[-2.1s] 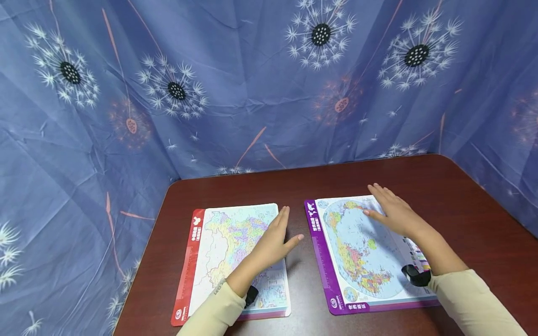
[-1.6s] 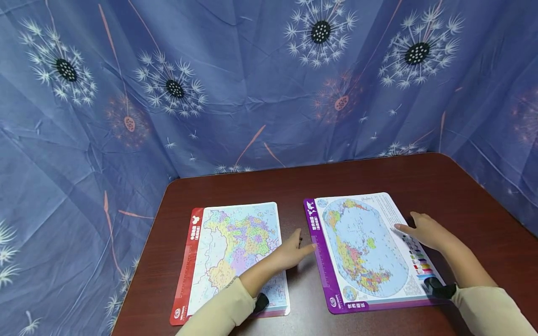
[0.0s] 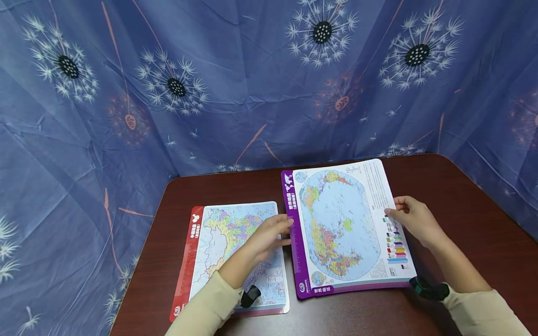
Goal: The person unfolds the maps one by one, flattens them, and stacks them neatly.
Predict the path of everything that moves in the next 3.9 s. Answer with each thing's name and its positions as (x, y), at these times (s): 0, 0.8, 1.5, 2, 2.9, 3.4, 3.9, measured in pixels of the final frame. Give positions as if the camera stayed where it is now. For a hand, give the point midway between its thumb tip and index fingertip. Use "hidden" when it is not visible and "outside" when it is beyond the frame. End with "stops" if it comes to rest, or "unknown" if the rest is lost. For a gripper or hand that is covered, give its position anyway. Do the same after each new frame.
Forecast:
purple-edged folding world map: (346, 227) (308, 224) (300, 236) (305, 234) (320, 214) (324, 215) (325, 223)
left hand: (299, 219) (262, 221) (249, 222) (242, 222) (199, 217) (185, 221) (182, 224)
right hand: (394, 207) (360, 208) (352, 211) (359, 207) (434, 194) (467, 192) (476, 197)

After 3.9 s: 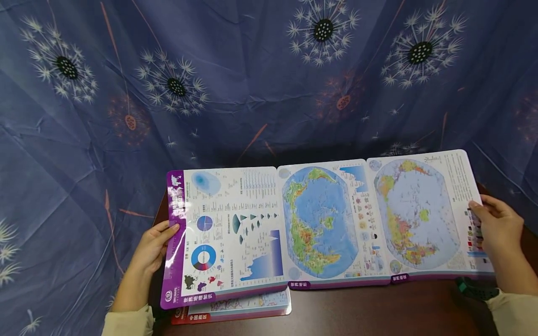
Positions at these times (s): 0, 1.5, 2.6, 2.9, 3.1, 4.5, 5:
purple-edged folding world map: (326, 224) (318, 200) (317, 202) (317, 201) (317, 201) (314, 201) (317, 197)
left hand: (182, 225) (200, 193) (210, 204) (229, 229) (232, 238) (237, 233) (232, 233)
right hand: (480, 197) (444, 165) (413, 169) (377, 204) (369, 224) (368, 219) (368, 219)

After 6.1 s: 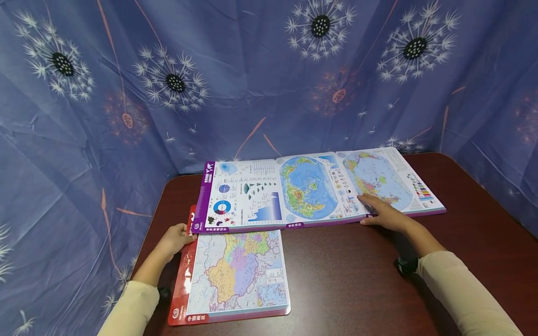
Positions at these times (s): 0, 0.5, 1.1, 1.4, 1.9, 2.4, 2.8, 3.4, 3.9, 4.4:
red-edged folding China map: (233, 265) (232, 282) (231, 291) (229, 289) (230, 279) (248, 253) (264, 233) (278, 231) (283, 234) (291, 236)
left hand: (198, 238) (200, 250) (196, 265) (191, 266) (191, 252) (204, 228) (218, 214) (232, 210) (233, 211) (227, 211)
right hand: (364, 209) (364, 210) (364, 209) (364, 208) (364, 209) (355, 200) (336, 198) (328, 202) (332, 202) (343, 195)

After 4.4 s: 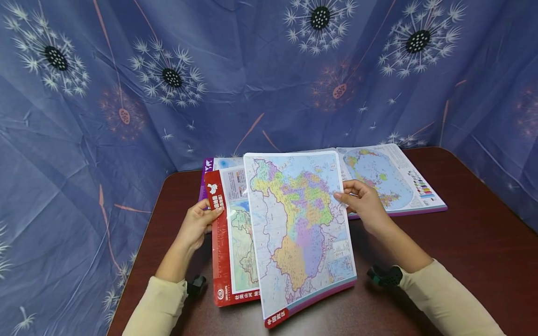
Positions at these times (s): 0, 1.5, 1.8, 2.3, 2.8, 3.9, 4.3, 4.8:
red-edged folding China map: (290, 233) (326, 221) (326, 218) (324, 219) (321, 207) (318, 197) stops
left hand: (224, 208) (185, 212) (182, 207) (185, 206) (194, 192) (208, 176) (207, 184) (205, 192)
right hand: (342, 192) (460, 176) (465, 177) (463, 177) (455, 167) (432, 154) (427, 156) (413, 157)

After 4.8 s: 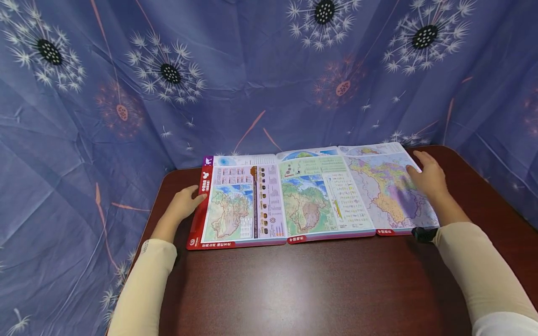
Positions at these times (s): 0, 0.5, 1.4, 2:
left hand: (204, 191) (228, 226) (228, 230) (230, 221)
right hand: (419, 157) (383, 196) (376, 214) (374, 205)

